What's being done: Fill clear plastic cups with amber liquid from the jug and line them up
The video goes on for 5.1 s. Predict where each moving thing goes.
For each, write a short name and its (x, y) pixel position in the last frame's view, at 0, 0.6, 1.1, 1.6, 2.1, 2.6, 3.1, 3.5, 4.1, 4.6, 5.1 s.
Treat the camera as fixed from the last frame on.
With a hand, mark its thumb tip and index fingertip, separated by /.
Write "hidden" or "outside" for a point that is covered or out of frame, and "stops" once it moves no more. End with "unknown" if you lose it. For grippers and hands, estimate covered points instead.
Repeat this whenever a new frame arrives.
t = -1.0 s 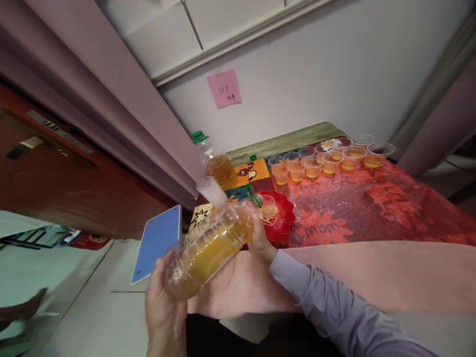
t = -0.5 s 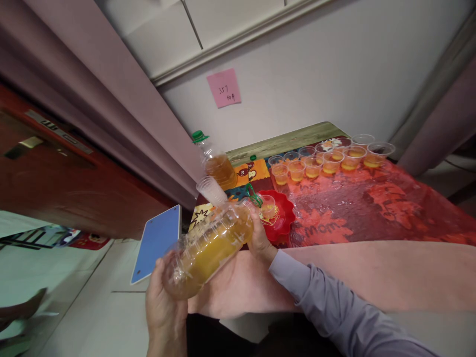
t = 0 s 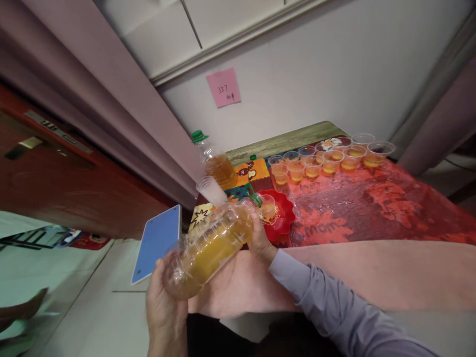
open plastic jug with green handle: (212, 248) (212, 248) (212, 248) (212, 248) (214, 243) (207, 251) (192, 257) (202, 250) (195, 252) (192, 252) (189, 251)
clear plastic cup: (269, 209) (269, 209) (269, 209) (269, 209) (269, 209) (269, 209) (269, 209) (267, 207) (265, 205) (359, 172) (383, 169)
left hand: (163, 254)/(174, 255) (163, 253)/(175, 255) (162, 253)/(175, 254) (164, 253)/(174, 254) (170, 261)/(183, 252) (180, 272)/(186, 254) (171, 281)/(184, 260) (176, 275)/(184, 262) (178, 270)/(184, 263) (180, 268)/(183, 259) (179, 268)/(183, 263)
right hand: (251, 207)/(237, 207) (252, 207)/(236, 207) (253, 207)/(235, 206) (252, 207)/(236, 206) (247, 207)/(236, 206) (206, 230)/(212, 212) (164, 257)/(183, 227) (223, 228)/(230, 196) (261, 210)/(265, 194) (344, 177)/(361, 165) (373, 168)/(389, 160)

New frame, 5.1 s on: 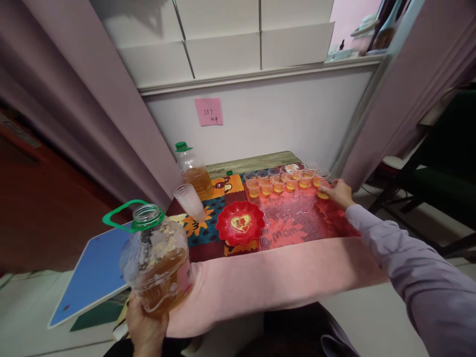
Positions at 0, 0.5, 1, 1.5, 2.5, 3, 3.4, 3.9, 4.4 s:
open plastic jug with green handle: (157, 264) (166, 264) (173, 264) (176, 263) (169, 261) (168, 262) (172, 263) (188, 255) (181, 259)
clear plastic cup: hidden hidden hidden (183, 199) (239, 220) stops
left hand: (143, 283)/(147, 279) (138, 291)/(147, 282) (136, 294)/(148, 279) (138, 294)/(150, 279) (136, 293)/(150, 279) (136, 293)/(150, 280) (141, 290)/(150, 276) (140, 290)/(161, 272) (112, 297)/(147, 271)
right hand: (319, 188)/(329, 184) (294, 183)/(301, 173) (182, 202)/(179, 200) (187, 199)/(190, 201) (245, 221)/(243, 222) (204, 243)/(208, 223) (184, 246)/(180, 215) (205, 222)/(198, 212) (214, 219)/(200, 212)

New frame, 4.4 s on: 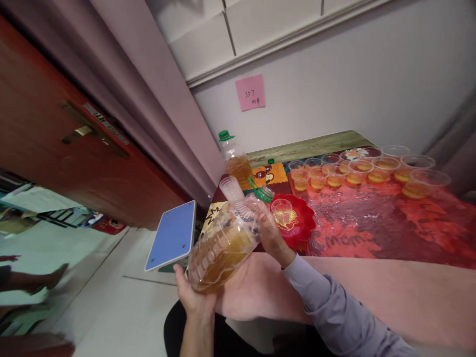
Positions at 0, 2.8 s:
left hand: (176, 264)/(199, 247) (183, 237)/(192, 235)
right hand: (258, 213)/(242, 202) (267, 207)/(253, 205)

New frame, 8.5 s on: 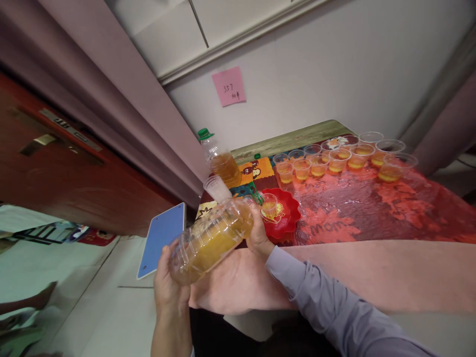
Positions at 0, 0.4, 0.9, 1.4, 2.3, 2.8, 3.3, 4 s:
clear plastic cup: (270, 207) (270, 207) (270, 207) (270, 207) (269, 206) (279, 188) (366, 165) (362, 157)
left hand: (168, 243)/(179, 240) (181, 253)/(192, 243) (179, 260)/(193, 245) (187, 268)/(187, 246) (184, 262)/(189, 249) (184, 260)/(189, 248) (184, 257)/(189, 247) (184, 261)/(189, 249)
right hand: (252, 203)/(239, 203) (232, 207)/(229, 201) (206, 221)/(213, 203) (198, 223)/(206, 204) (264, 213)/(267, 191) (273, 193)/(280, 179) (353, 164)/(371, 155) (344, 154)/(367, 141)

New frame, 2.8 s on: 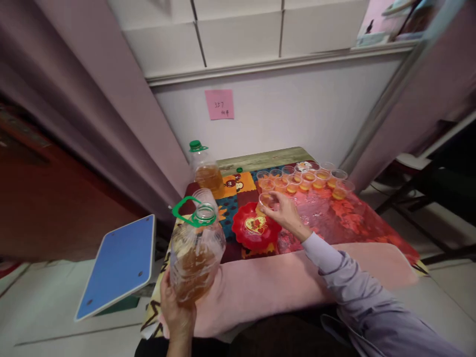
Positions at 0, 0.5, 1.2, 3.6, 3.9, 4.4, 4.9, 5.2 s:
open plastic jug with green handle: (197, 258) (195, 257) (196, 256) (200, 256) (201, 255) (201, 254) (203, 259) (208, 259)
clear plastic cup: (267, 203) (328, 188) (326, 182) (329, 195) stops
clear plastic cup: hidden hidden hidden (208, 183) (237, 186) (258, 221) (260, 224) (260, 224)
left hand: (169, 281)/(170, 268) (168, 278)/(171, 267) (167, 283)/(169, 269) (168, 288)/(171, 269) (169, 287)/(171, 268) (170, 285)/(172, 267) (172, 290)/(173, 268) (176, 290)/(171, 271)
right hand: (263, 208)/(267, 195) (320, 186)/(330, 180) (315, 179)/(329, 170) (210, 188)/(211, 190) (241, 191)/(239, 192) (262, 224)/(259, 224) (229, 244)/(225, 211) (226, 241)/(220, 220)

